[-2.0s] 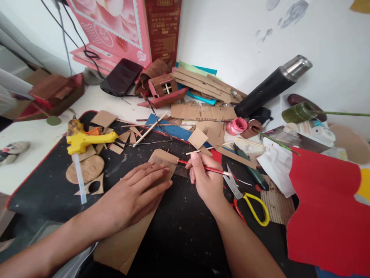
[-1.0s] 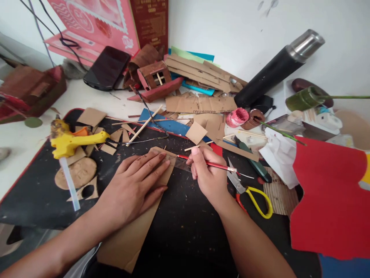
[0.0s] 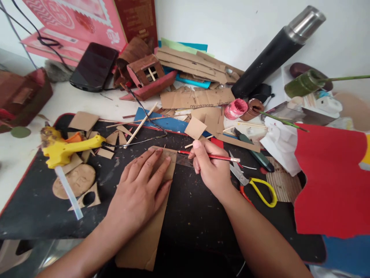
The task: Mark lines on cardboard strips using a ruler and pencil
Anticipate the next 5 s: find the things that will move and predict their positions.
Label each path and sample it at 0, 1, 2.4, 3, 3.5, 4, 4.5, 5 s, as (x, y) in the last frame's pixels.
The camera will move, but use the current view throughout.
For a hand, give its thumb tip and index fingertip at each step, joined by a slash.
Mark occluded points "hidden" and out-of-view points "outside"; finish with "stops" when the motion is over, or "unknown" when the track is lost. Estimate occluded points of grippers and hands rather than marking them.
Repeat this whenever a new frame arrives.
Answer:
red pencil: (208, 156) (209, 149) (208, 147) (208, 149) stops
right hand: (194, 141)/(188, 158) (197, 133)/(190, 151) (195, 131)/(191, 149) (195, 133)/(191, 150) (195, 134)/(190, 151) stops

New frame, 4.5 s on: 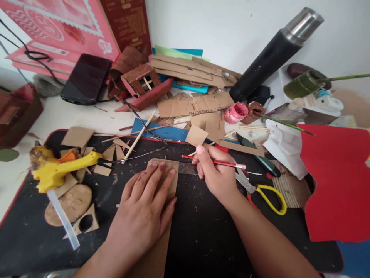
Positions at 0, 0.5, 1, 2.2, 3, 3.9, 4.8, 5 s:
red pencil: (213, 161) (213, 161) (213, 162) (210, 166) (205, 170) stops
left hand: (171, 193)/(174, 170) (170, 193)/(174, 170) (171, 194)/(175, 171) (171, 194)/(175, 171) (170, 193)/(174, 171) (168, 192)/(167, 172) stops
right hand: (197, 147)/(192, 165) (197, 147)/(192, 165) (196, 147)/(192, 165) (192, 154)/(190, 173) (185, 159)/(184, 176) (183, 163)/(183, 177) (186, 159)/(180, 174) (184, 158)/(180, 175)

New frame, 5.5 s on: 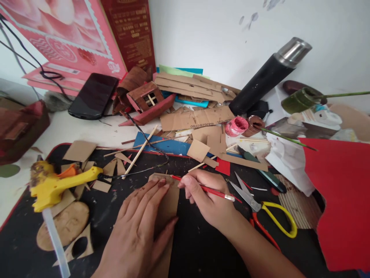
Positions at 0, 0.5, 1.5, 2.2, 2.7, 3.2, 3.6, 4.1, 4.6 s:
red pencil: (202, 188) (202, 193) (207, 206) (202, 181) (203, 171) stops
right hand: (183, 176)/(181, 193) (181, 183)/(174, 187) (183, 196)/(182, 212) (181, 173)/(175, 177) (185, 164)/(181, 176) (181, 166)/(179, 179) stops

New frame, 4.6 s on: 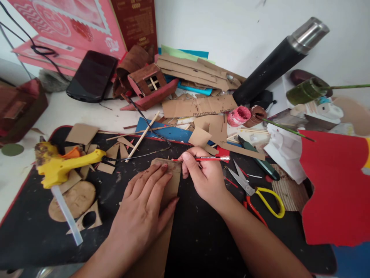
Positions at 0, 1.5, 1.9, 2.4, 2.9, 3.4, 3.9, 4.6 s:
red pencil: (201, 158) (208, 159) stops
left hand: (171, 192)/(172, 174) (171, 192)/(171, 174) (172, 193)/(171, 172) (167, 192)/(169, 170) (166, 191)/(168, 171) (159, 190)/(160, 168) (153, 188)/(152, 169) (165, 189)/(170, 174)
right hand: (183, 152)/(181, 164) (192, 150)/(187, 163) (191, 151)/(186, 164) (189, 152)/(185, 165) (191, 151)/(187, 164) (190, 152)/(187, 165) (189, 152)/(186, 164) (193, 153)/(189, 165)

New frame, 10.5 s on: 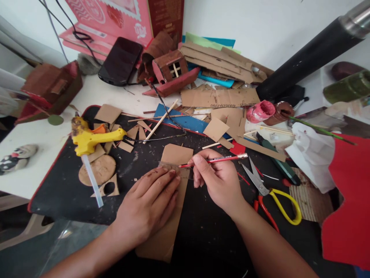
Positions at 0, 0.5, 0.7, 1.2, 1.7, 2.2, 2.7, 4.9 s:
red pencil: (212, 161) (216, 160) (214, 160) (212, 161) (212, 161) (209, 165) (213, 161) (230, 162)
clear plastic ruler: (183, 171) (183, 171) (183, 171) (182, 170) (183, 171) (182, 171) (182, 171) (195, 168)
right hand: (193, 154)/(191, 167) (197, 152)/(194, 166) (195, 152)/(193, 166) (193, 155)/(191, 167) (191, 156)/(190, 167) (187, 161)/(184, 168) (193, 155)/(191, 167) (209, 151)/(204, 164)

